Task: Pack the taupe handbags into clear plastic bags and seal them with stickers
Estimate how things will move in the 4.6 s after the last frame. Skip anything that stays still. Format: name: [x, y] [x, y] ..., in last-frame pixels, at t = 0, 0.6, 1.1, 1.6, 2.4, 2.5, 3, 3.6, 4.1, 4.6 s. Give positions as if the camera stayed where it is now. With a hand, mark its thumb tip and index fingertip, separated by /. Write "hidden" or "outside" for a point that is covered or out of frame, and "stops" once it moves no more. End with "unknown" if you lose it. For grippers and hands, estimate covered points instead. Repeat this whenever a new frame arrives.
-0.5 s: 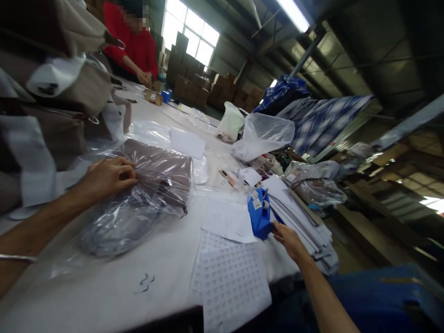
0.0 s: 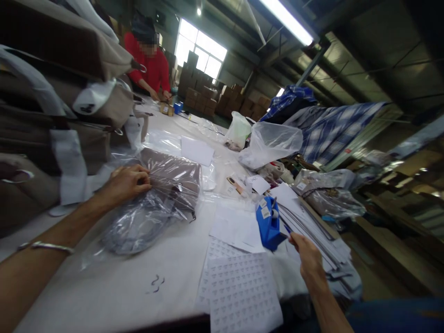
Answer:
taupe handbag wrapped in clear plastic: [156, 199] [164, 201] [160, 203] [157, 201] [164, 197] [165, 196] [166, 197] [164, 197] [160, 202] [166, 200]
left hand: [153, 184]/[151, 186] [154, 187]/[156, 178] [157, 186]/[157, 177] [160, 187]/[157, 179] stops
right hand: [292, 235]/[293, 238] [196, 217]/[196, 204] [163, 188]/[159, 186] [157, 188]/[164, 172] [269, 207]/[272, 209] [279, 219]/[283, 224] [287, 225]/[290, 231] [275, 240]/[280, 243] [167, 191]/[169, 194] [162, 186]/[163, 182]

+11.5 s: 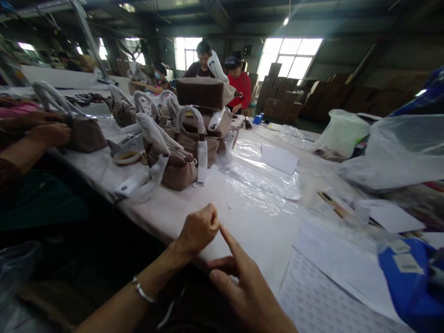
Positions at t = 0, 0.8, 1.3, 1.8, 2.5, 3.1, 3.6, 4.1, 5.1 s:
taupe handbag with white-wrapped handles: [172, 165] [172, 165] [172, 165] [172, 165] [183, 162] [261, 219] [255, 216] [258, 218] [250, 219]
left hand: [210, 217]/[212, 219] [234, 230]/[240, 229] [226, 235]/[224, 243] [185, 196]/[186, 203] [181, 193]/[188, 194] [235, 205]/[236, 193] [243, 184]/[237, 171] [239, 180]/[251, 169] [251, 171]/[246, 186]
right hand: [209, 281]/[221, 229] [259, 232]/[242, 221] [245, 236]/[238, 221] [205, 190]/[206, 185] [206, 155]/[211, 160] [250, 252]/[242, 249] [285, 313]/[280, 308] [307, 238]/[298, 224] [279, 228]/[279, 205]

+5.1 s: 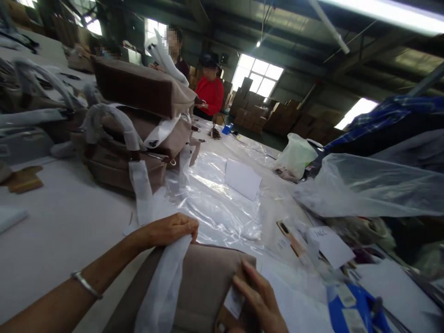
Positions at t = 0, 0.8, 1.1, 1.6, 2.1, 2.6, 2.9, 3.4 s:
taupe handbag with white-wrapped handles: [194, 296] [201, 269] stops
clear plastic bag: [222, 211] [219, 202] [221, 202] [222, 200] [220, 201] [218, 202] stops
left hand: [201, 225]/[194, 244] [210, 203]/[205, 207] [218, 188]/[213, 192] [213, 198]/[212, 199] [214, 200]/[210, 200] [213, 210]/[210, 207] [208, 205]/[210, 209] [207, 214]/[210, 207]
right hand: [233, 322]/[235, 279] [216, 220]/[219, 215] [219, 199]/[224, 194] [240, 200]/[231, 197] [218, 203]/[216, 203] [217, 211]/[223, 208] [213, 208]/[219, 212] [222, 213]/[221, 214]

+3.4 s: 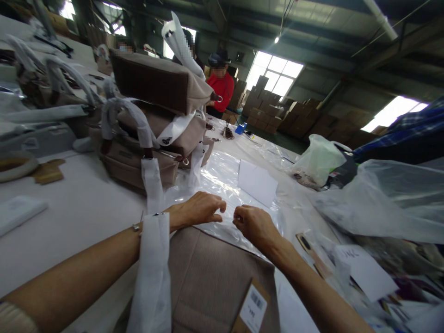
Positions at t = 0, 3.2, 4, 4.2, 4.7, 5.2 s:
taupe handbag with white-wrapped handles: [212, 285] [217, 301] [227, 304] [229, 293] [224, 285] [227, 284]
clear plastic bag: [232, 211] [231, 253] [229, 270] [232, 269] [234, 262] [233, 267]
left hand: [220, 219]/[224, 212] [171, 232]/[167, 241] outside [173, 326]/[158, 316] [174, 326]/[158, 325] [175, 326]/[190, 309]
right hand: [237, 220]/[235, 221] outside [200, 265]/[211, 237] outside outside [278, 301]/[284, 306]

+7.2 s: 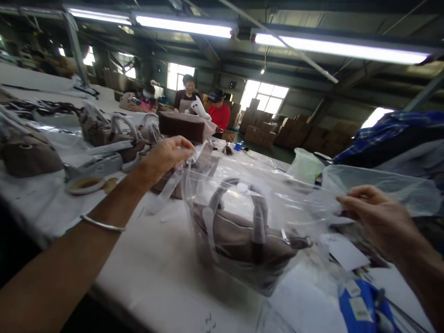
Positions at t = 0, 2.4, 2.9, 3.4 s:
taupe handbag with white-wrapped handles: [243, 245] [242, 272] [252, 264] [268, 284]
clear plastic bag: [253, 222] [241, 263] [263, 256] [275, 272]
left hand: [193, 154]/[193, 153] [217, 183]/[216, 185] [215, 173]/[212, 170] [260, 240]/[259, 241]
right hand: [333, 202]/[332, 209] [187, 159]/[198, 140] [285, 287]/[277, 264] [300, 267]/[294, 252]

